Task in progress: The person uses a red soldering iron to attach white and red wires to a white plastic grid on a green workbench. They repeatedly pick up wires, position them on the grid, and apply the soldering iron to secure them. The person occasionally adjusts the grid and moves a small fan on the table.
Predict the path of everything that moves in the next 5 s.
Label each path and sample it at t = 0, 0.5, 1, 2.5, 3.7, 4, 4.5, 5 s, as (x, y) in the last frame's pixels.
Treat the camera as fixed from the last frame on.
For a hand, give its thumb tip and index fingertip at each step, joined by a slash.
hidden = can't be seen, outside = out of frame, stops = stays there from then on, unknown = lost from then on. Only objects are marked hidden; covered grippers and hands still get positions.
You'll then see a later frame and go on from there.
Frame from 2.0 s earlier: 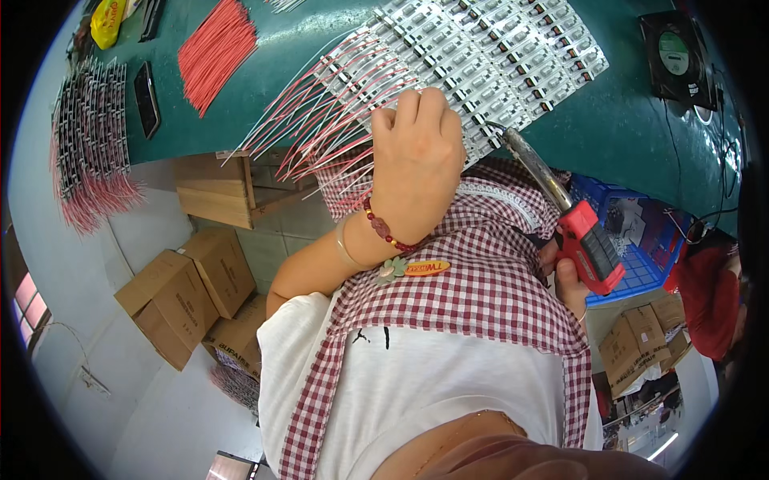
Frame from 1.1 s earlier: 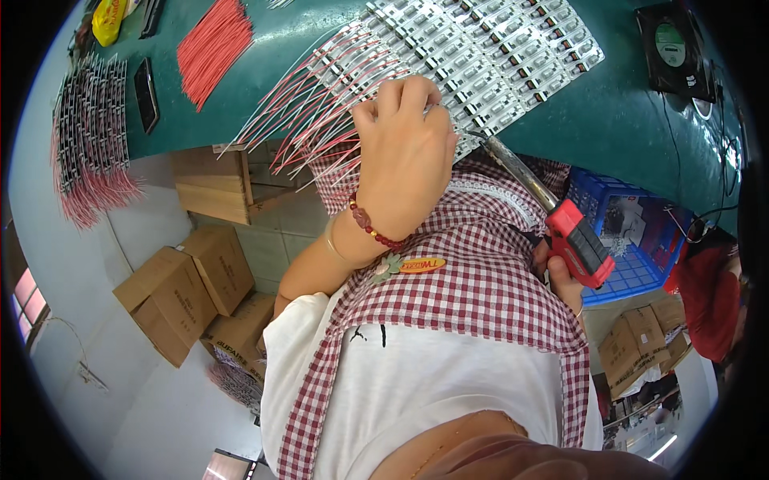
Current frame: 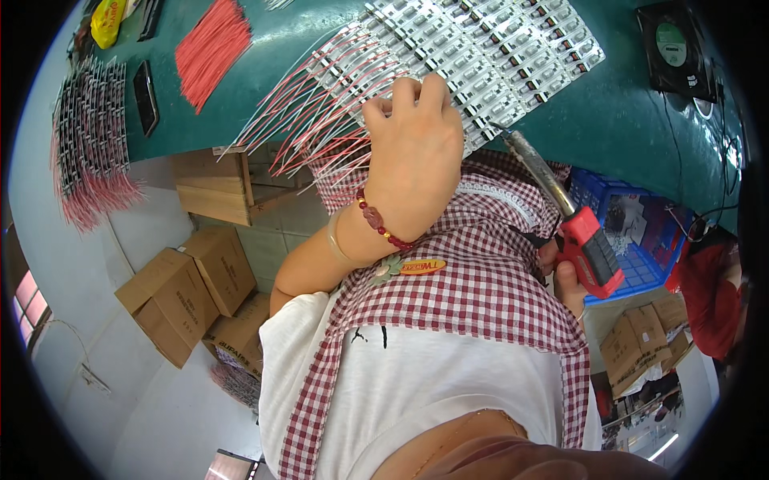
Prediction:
red soldering gun: (577, 228) (612, 208) (619, 199) (559, 225) (604, 207) (619, 181) (629, 164) (647, 146)
left hand: (448, 135)/(443, 124) (383, 74)/(376, 53) (231, 36)/(226, 37) (459, 152)/(467, 117) (386, 49)/(380, 53) outside outside outside
right hand: (558, 269)/(550, 245) (597, 248)/(592, 206) (604, 242)/(596, 197) (543, 260)/(540, 254) (591, 250)/(580, 206) (609, 227)/(588, 185) (621, 211)/(601, 170) (644, 192)/(614, 156)

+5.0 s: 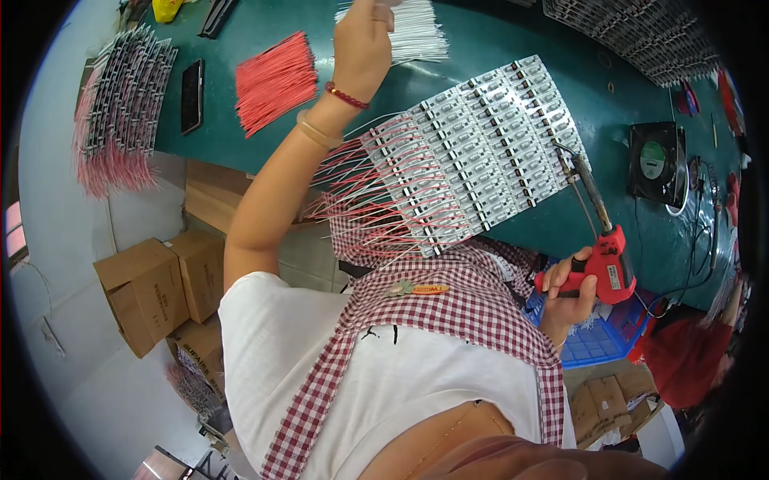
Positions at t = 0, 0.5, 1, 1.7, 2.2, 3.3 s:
red soldering gun: (608, 245) (611, 238) (615, 218) (594, 220) (558, 182) (545, 192)
small bunch of white wires: (384, 12) (403, 29) (419, 75) (440, 150) (367, 148) (371, 137)
left hand: (397, 3)/(396, 6) (402, 34)/(416, 26) (455, 195)/(470, 190) (422, 165)/(442, 153) (431, 139)/(455, 120) (431, 140)/(456, 126)
right hand: (598, 279)/(580, 250) (602, 272)/(582, 245) (610, 252)/(590, 225) (593, 259)/(565, 224) (549, 222)/(538, 222) (535, 237)/(536, 231)

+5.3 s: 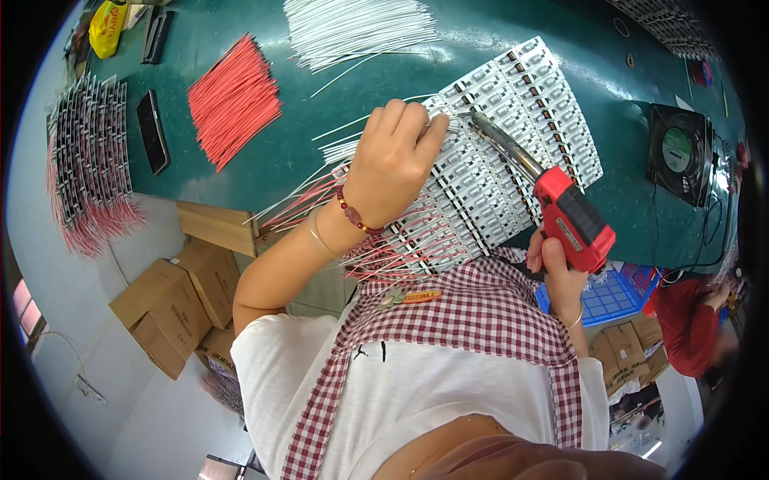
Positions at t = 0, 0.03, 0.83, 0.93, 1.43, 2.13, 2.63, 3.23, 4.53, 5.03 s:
red soldering gun: (554, 192) (554, 192) (559, 207) (559, 208) (562, 214) (573, 215) (557, 215) (568, 223) (569, 238) (554, 233)
small bunch of white wires: (344, 150) (344, 150) (352, 159) (355, 159) (358, 163) (356, 168) (359, 170) (360, 172) (366, 177) (370, 190)
left hand: (419, 142)/(443, 118) (420, 142)/(442, 118) (429, 151)/(453, 127) (429, 151)/(455, 127) (432, 153)/(455, 130) (437, 151)/(452, 130) (443, 166)/(456, 140) (437, 160)/(459, 139) (440, 163)/(459, 144) (446, 174)/(466, 154)
right hand: (541, 240)/(535, 215) (539, 240)/(534, 217) (549, 254)/(543, 224) (547, 254)/(542, 230) (546, 257)/(544, 230) (563, 263)/(554, 223) (544, 262)/(540, 232) (552, 270)/(549, 229) (553, 284)/(550, 240) (536, 272)/(532, 265)

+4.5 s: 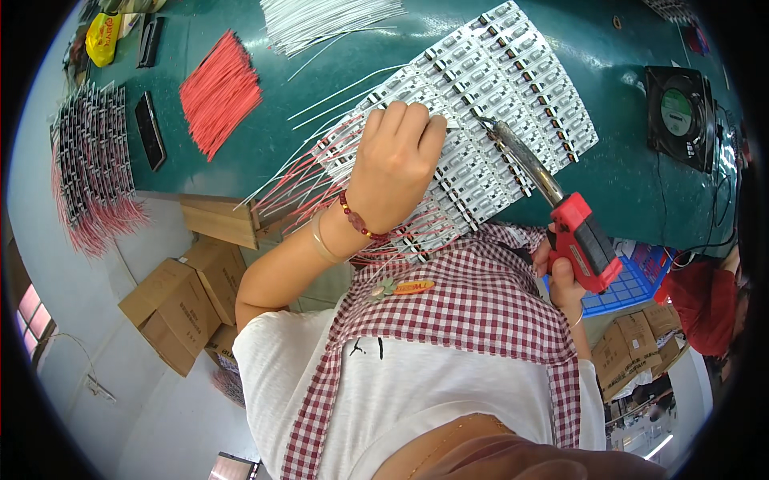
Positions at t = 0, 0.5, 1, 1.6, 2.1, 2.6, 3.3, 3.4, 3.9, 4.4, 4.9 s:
red soldering gun: (570, 216) (553, 213) (565, 219) (552, 221) (555, 219) (570, 220) (551, 224) (559, 226) (563, 233) (555, 237) (552, 237)
small bunch of white wires: (347, 157) (352, 170) (351, 168) (358, 184) (358, 180) (356, 180) (363, 185) (362, 185) (365, 191) stops
left hand: (423, 140)/(441, 119) (430, 151)/(449, 128) (430, 149)/(448, 126) (439, 159)/(457, 136) (437, 158)/(453, 134) (437, 153)/(451, 133) (443, 161)/(458, 143) (444, 160)/(458, 143) (444, 171)/(463, 150) (448, 168)/(464, 153) (449, 166)/(462, 153)
right hand: (552, 266)/(549, 220) (535, 254)/(531, 247) (550, 265)/(538, 249) (537, 266)/(538, 231) (537, 262)/(532, 250) (555, 267)/(541, 242) (535, 263)/(531, 253) (540, 266)/(534, 254) (546, 274)/(537, 258) (536, 273)/(532, 259) (532, 274)/(532, 262)

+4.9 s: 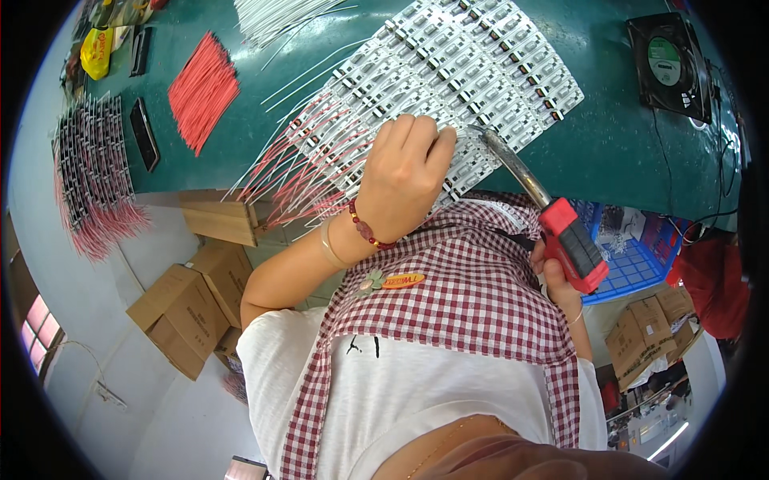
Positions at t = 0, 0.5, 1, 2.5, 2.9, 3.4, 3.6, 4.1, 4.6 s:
small bunch of white wires: (353, 179) (355, 182) (358, 187) (358, 178) (363, 186) (364, 193) (364, 194) (363, 189) (370, 197)
left hand: (438, 147)/(451, 133) (439, 154)/(454, 135) (442, 154)/(458, 139) (439, 151)/(448, 136) (444, 151)/(454, 146) (444, 157)/(461, 143) (444, 157)/(460, 144) (444, 155)/(458, 142) (452, 162)/(466, 152)
right hand: (536, 261)/(536, 248) (548, 265)/(540, 251) (542, 266)/(538, 250) (554, 264)/(543, 248) (545, 267)/(538, 251) (544, 263)/(536, 255) (538, 262)/(535, 252) (548, 265)/(540, 250) (538, 268)/(536, 255)

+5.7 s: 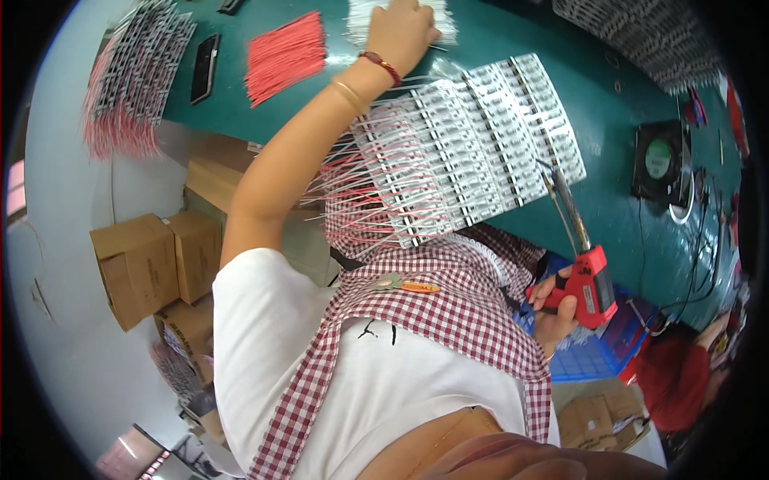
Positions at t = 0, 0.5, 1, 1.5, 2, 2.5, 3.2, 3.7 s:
red soldering gun: (589, 266) (595, 246) (603, 245) (605, 243) (617, 209) (545, 164) (555, 177) (539, 179)
small bunch of red wires: hidden (298, 36) (292, 25) (304, 52) (459, 96) (357, 120) (362, 125) (363, 127)
left hand: (428, 32)/(418, 26) (300, 47)/(299, 42) (283, 29)/(282, 22) (299, 38)/(307, 26) (435, 97)/(452, 86) (430, 108)/(448, 94) (440, 115)/(451, 99) (438, 118)/(452, 99)
right hand: (573, 301)/(563, 267) (584, 282)/(572, 252) (592, 280)/(576, 250) (594, 279)/(578, 249) (615, 253)/(588, 219) (539, 203)/(531, 204) (539, 217)/(537, 203) (521, 225)/(525, 219)

